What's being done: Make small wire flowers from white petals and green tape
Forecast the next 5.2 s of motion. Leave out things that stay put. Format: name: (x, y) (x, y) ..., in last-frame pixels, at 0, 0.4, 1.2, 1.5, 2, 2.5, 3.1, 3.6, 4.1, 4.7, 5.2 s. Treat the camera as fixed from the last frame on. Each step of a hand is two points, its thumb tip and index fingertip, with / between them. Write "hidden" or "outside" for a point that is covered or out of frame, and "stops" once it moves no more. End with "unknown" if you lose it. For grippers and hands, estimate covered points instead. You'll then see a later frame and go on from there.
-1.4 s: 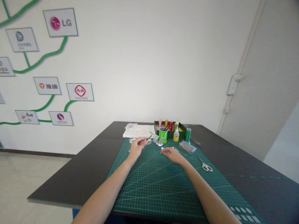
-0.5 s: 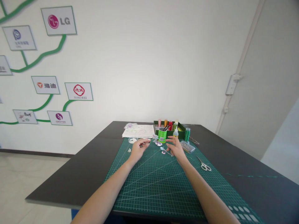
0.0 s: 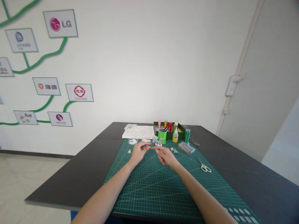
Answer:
wire flower with white petals and green stem: (152, 144) (150, 143) (151, 143) (151, 142) (151, 145) (152, 151) (156, 155) (157, 156) (158, 158) (158, 153) (156, 148)
left hand: (150, 147)/(151, 145) (149, 146)/(150, 144) (148, 146)/(149, 144) (148, 146)/(149, 144) (148, 148)/(150, 147) (149, 152)/(153, 152) (152, 156)/(155, 156) (153, 157)/(156, 157) (155, 159)/(158, 159) (156, 155)/(157, 154) (153, 150)/(153, 149)
right hand: (155, 150)/(151, 149) (155, 152)/(151, 151) (154, 153)/(151, 154) (155, 154)/(151, 155) (154, 155)/(150, 156) (156, 152)/(152, 151) (161, 146)/(156, 145) (163, 145)/(158, 143) (163, 145)/(158, 143) (161, 147)/(158, 145) (158, 151)/(155, 150)

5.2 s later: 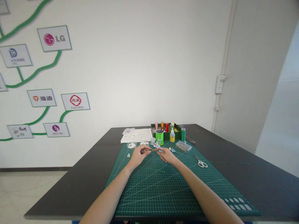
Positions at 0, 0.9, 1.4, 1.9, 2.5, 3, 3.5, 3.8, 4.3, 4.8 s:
wire flower with white petals and green stem: (154, 149) (152, 146) (150, 145) (149, 144) (147, 141) (146, 142) (152, 146) stops
left hand: (151, 151)/(151, 150) (150, 149)/(152, 147) (150, 149)/(151, 147) (148, 146)/(148, 144) (146, 145)/(147, 142) (146, 145)/(146, 142) (151, 150)/(152, 147) stops
right hand: (156, 152)/(153, 151) (155, 154)/(151, 154) (154, 155)/(151, 157) (153, 157)/(149, 159) (159, 145)/(156, 143) (165, 149)/(164, 144) (155, 149)/(155, 139) (151, 152)/(150, 148) (154, 150)/(151, 151) (154, 151)/(150, 151)

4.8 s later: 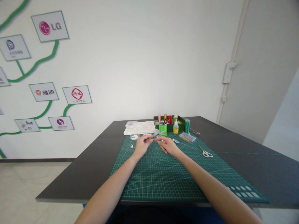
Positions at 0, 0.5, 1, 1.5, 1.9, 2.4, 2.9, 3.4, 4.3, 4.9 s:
wire flower with white petals and green stem: (154, 138) (154, 137) (153, 139) (153, 143) (154, 144) (159, 147) (160, 149) (160, 150) (162, 148) (158, 140)
left hand: (153, 140)/(154, 137) (152, 140)/(154, 137) (151, 140)/(153, 138) (151, 143)/(155, 141) (152, 145)/(156, 145) (154, 148)/(158, 148) (155, 149)/(159, 149) (156, 150)/(160, 150) (159, 150)/(161, 149) (156, 142)/(156, 141)
right hand: (157, 141)/(154, 141) (157, 142)/(153, 141) (156, 143)/(153, 143) (155, 145)/(152, 146) (156, 143)/(154, 144) (159, 139)/(156, 139) (162, 136)/(159, 135) (163, 136)/(159, 135) (163, 138)/(159, 137) (158, 144)/(156, 144)

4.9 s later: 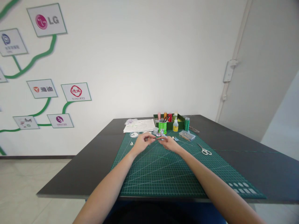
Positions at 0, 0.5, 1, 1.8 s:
wire flower with white petals and green stem: (157, 138) (154, 135) (153, 133) (152, 132)
left hand: (155, 140)/(156, 138) (154, 137)/(153, 136) (153, 136)/(153, 134) (151, 135)/(151, 133)

